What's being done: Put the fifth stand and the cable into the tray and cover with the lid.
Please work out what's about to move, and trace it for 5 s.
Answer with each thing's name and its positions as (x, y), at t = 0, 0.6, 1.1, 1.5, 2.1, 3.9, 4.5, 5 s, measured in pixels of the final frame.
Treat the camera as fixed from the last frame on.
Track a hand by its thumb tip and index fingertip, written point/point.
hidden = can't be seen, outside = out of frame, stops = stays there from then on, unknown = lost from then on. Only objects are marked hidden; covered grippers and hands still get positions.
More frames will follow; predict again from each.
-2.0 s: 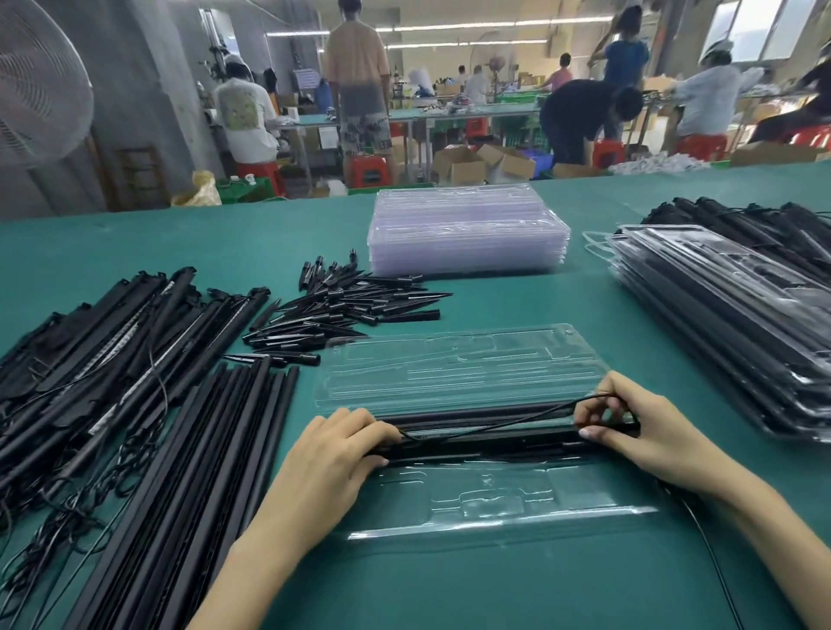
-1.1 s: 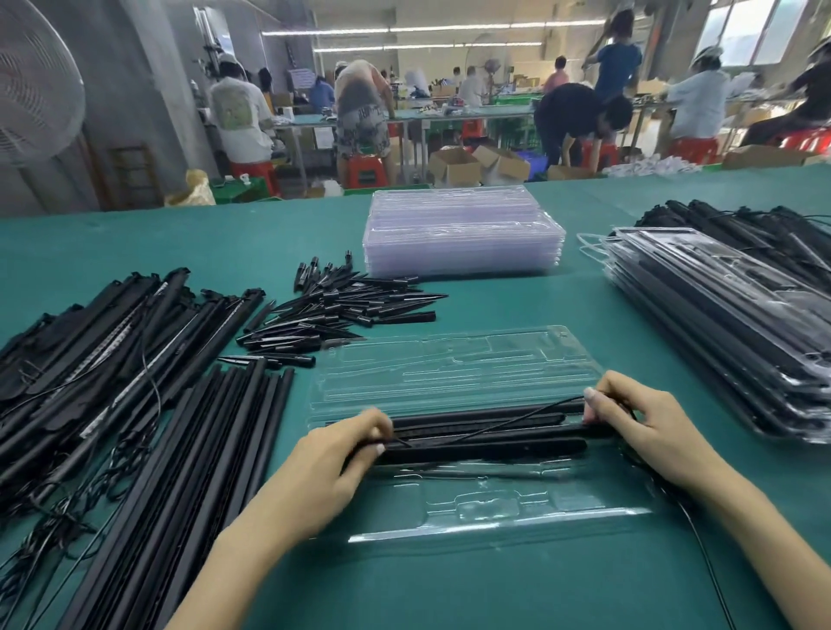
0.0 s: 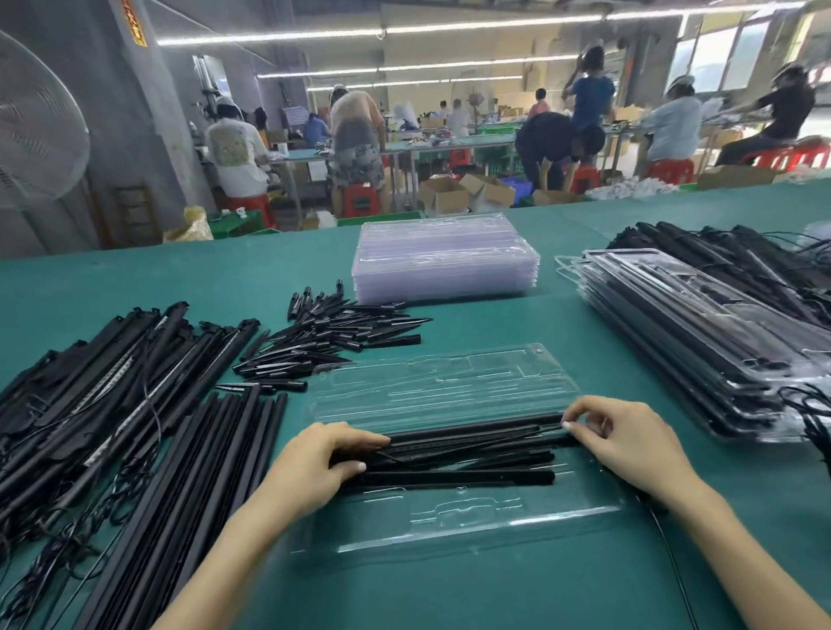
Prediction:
black stand bar: (448, 474) (449, 464) (444, 464) (442, 465) (427, 464) stops
black cable with inline controller: (647, 503) (637, 493) (645, 492) (630, 495) (597, 555) (372, 466) (390, 490) (478, 500)
left hand: (365, 462)/(394, 437) (322, 464)/(399, 446) (321, 470)/(404, 438) (354, 445)/(407, 429) (647, 530)/(663, 597) (405, 483)/(391, 467) (422, 505)/(408, 485) (473, 495)/(489, 475)
right hand: (566, 427)/(571, 431) (578, 420)/(590, 425) (632, 434)/(634, 439) (605, 524)/(664, 582) (548, 387)/(555, 415) (454, 517)/(410, 513) (601, 482)/(593, 475) (622, 443)/(600, 436)

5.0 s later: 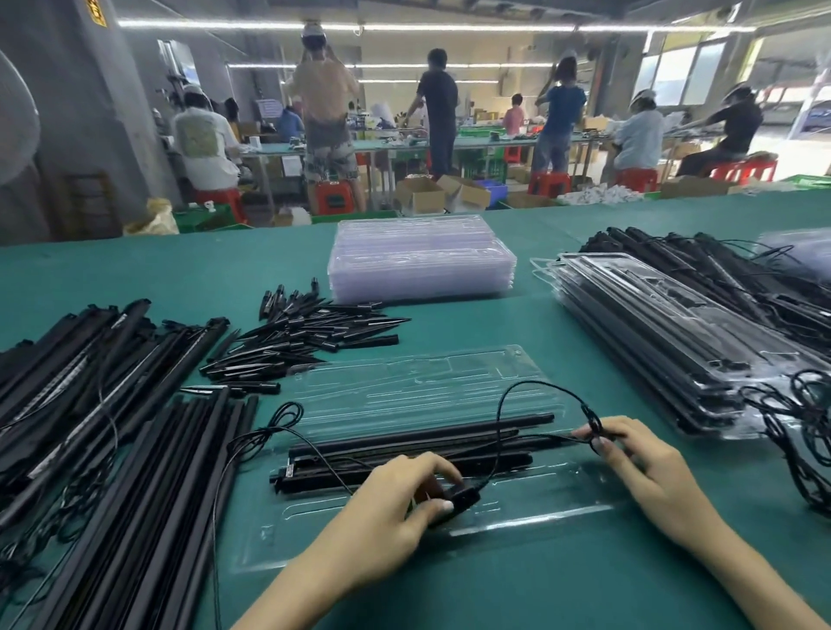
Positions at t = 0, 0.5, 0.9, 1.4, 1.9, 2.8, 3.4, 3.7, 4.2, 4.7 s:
black cable with inline controller: (457, 503) (456, 517) (459, 518) (460, 518) (465, 517) (449, 516) (437, 507) (440, 502) (439, 497) (449, 511)
left hand: (453, 498)/(468, 478) (445, 494)/(478, 491) (459, 523)/(467, 500) (462, 529)/(465, 507) (490, 447)/(504, 401) (449, 460)/(448, 408) (453, 465)/(447, 403) (450, 464)/(447, 402) (450, 467)/(462, 416) (456, 472)/(480, 470)
right hand: (597, 443)/(576, 436) (602, 436)/(586, 444) (604, 436)/(584, 443) (600, 441)/(583, 424) (643, 452)/(599, 417) (593, 400)/(580, 376) (618, 367)/(616, 347) (641, 394)/(598, 370) (590, 453)/(576, 433) (526, 492)/(533, 489)

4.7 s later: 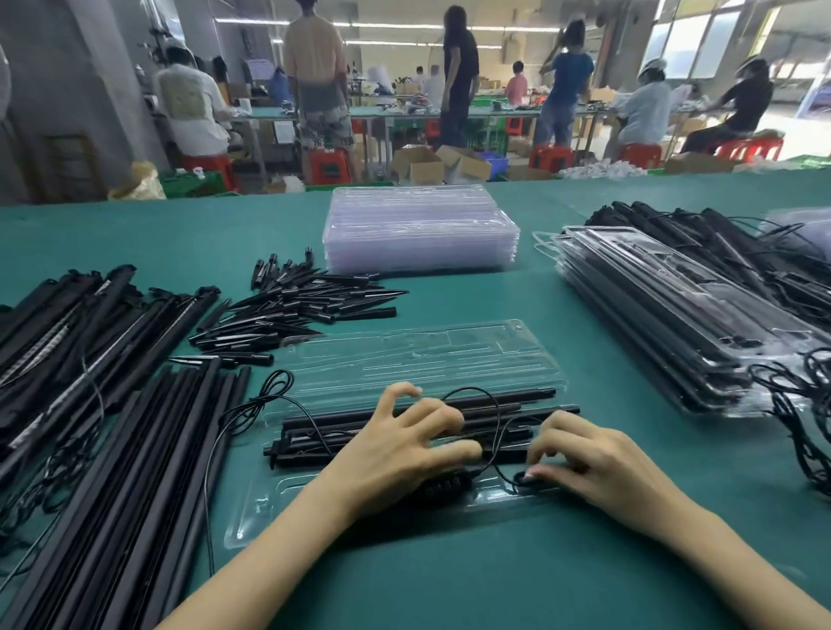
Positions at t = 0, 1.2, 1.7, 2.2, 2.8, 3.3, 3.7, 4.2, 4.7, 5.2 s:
black cable with inline controller: (448, 486) (459, 492) (451, 490) (498, 483) (509, 485) (510, 480) (476, 486) (485, 488) (433, 492) (438, 492)
left hand: (456, 447)/(480, 446) (440, 479)/(469, 470) (444, 486)/(459, 455) (521, 434)/(509, 377) (518, 461)/(537, 392) (516, 471)/(519, 401) (486, 459)/(480, 382) (497, 466)/(520, 419) (577, 557)/(578, 510) (599, 532)/(580, 499)
right hand: (528, 468)/(534, 465) (556, 479)/(553, 476) (559, 472)/(556, 473) (569, 465)/(564, 479) (554, 468)/(563, 478) (562, 469)/(556, 474) (592, 477)/(556, 469) (588, 490)/(562, 475) (621, 426)/(614, 426) (623, 419)/(595, 419)

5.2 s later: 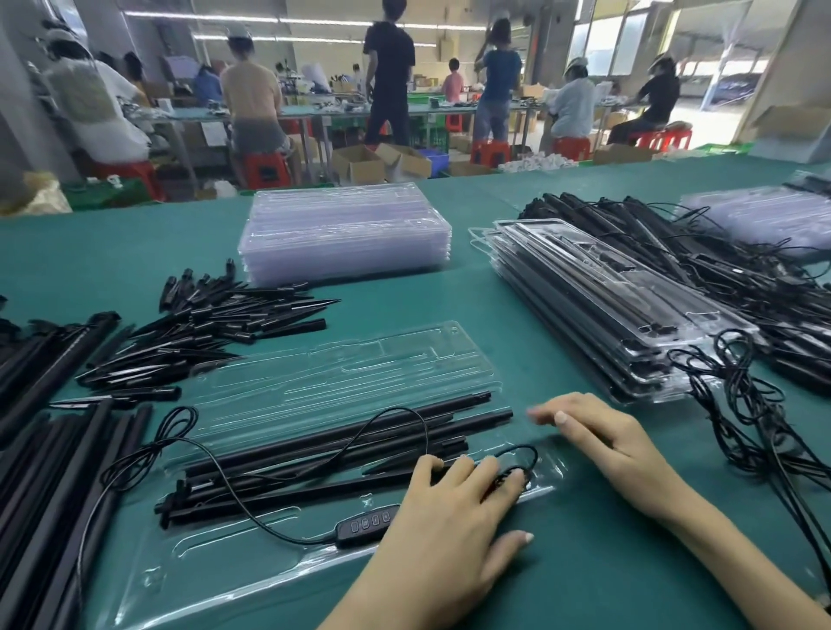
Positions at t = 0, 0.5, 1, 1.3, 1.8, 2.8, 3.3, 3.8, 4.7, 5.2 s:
clear plastic clamshell tray: (335, 470) (335, 470) (335, 470) (335, 470) (335, 470) (335, 470) (335, 470) (335, 470) (332, 428) (334, 487)
black cable with inline controller: (366, 526) (366, 527) (434, 505) (432, 503) (380, 522) (376, 523) (380, 519) (376, 521) stops
left hand: (533, 548)/(516, 510) (515, 547)/(520, 494) (428, 495)/(403, 404) (422, 486)/(413, 416) (234, 470)/(231, 410) outside outside (17, 465)/(53, 394) (317, 321)/(291, 306) (346, 441)/(342, 425)
right hand: (553, 421)/(526, 424) (510, 476)/(506, 483) (496, 454)/(551, 480) (468, 456)/(525, 477) (466, 452)/(518, 478) (468, 447)/(519, 476) (471, 445)/(523, 475) (465, 450)/(515, 478) (464, 451)/(514, 481) (471, 468)/(510, 489)

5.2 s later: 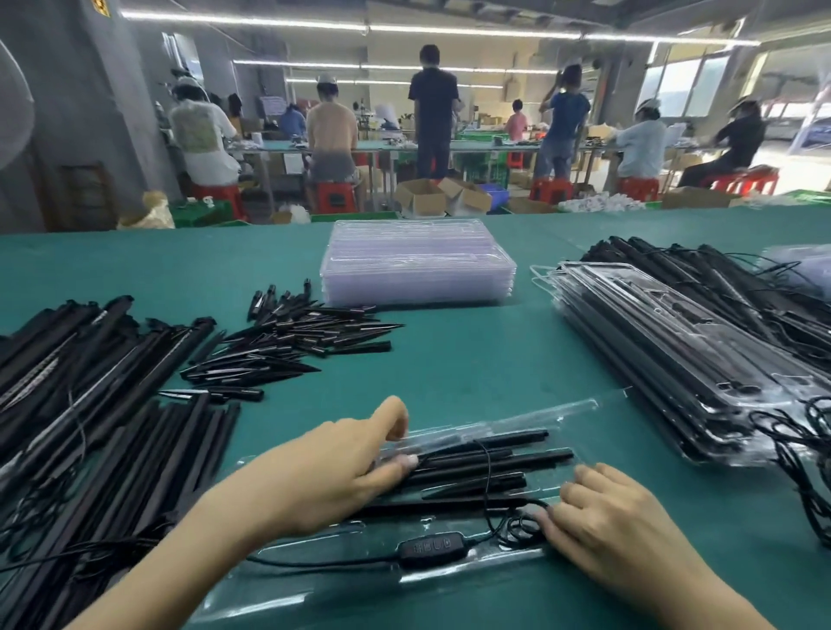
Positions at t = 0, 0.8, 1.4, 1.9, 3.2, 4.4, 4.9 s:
clear plastic clamshell tray: (403, 500) (394, 510) (400, 512) (395, 520) (394, 513) (402, 517) (406, 515)
left hand: (420, 458)/(416, 443) (437, 532)/(458, 510) (439, 473)/(444, 418) (442, 468)/(450, 419) (433, 461)/(450, 421) (468, 493)/(486, 448) (399, 468)/(413, 392)
right hand: (532, 504)/(571, 532) (520, 484)/(496, 429) (466, 482)/(447, 435) (505, 449)/(490, 407) (519, 529)/(513, 490) (518, 483)/(523, 502) (511, 501)/(500, 492)

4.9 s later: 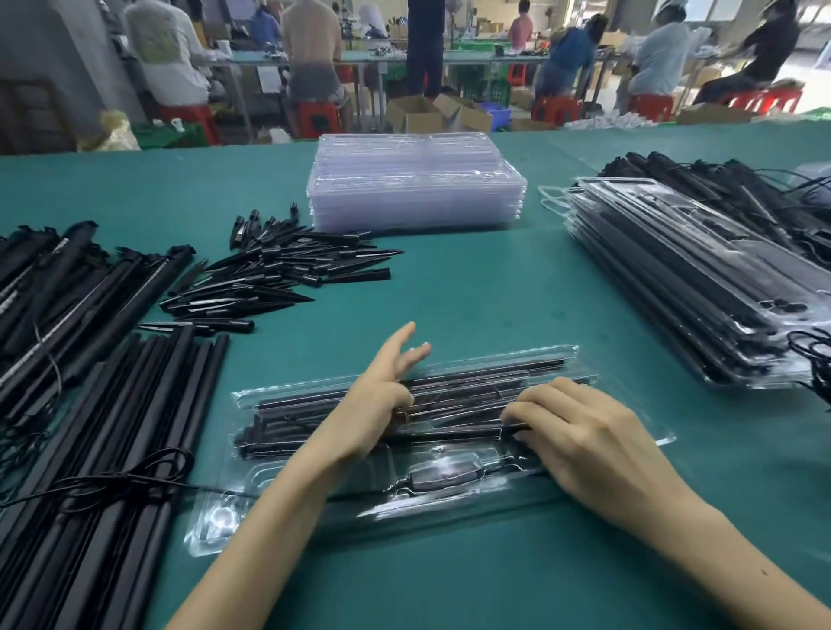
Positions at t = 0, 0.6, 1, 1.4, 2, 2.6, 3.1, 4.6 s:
clear plastic clamshell tray: (415, 444) (405, 443) (413, 437) (437, 280) (334, 320) (349, 386) (367, 417) (359, 420)
black stand bar: (396, 436) (396, 436) (396, 436) (461, 277) (351, 305) (368, 372) (390, 403) (370, 394)
black cable with inline controller: (441, 477) (441, 477) (441, 477) (533, 168) (294, 327) (335, 407) (364, 440) (348, 346)
left hand: (407, 397)/(419, 318) (498, 519)/(481, 368) (470, 455)/(472, 360) (446, 264)/(453, 268) (286, 315)/(269, 316) (312, 392)/(302, 397) (345, 412)/(341, 417) (316, 423)/(346, 411)
right hand: (526, 428)/(516, 420) (538, 493)/(515, 422) (554, 418)/(531, 391) (525, 352)/(590, 258) (548, 372)/(532, 275) (605, 279)/(608, 281) (534, 332)/(516, 320) (487, 354)/(486, 334)

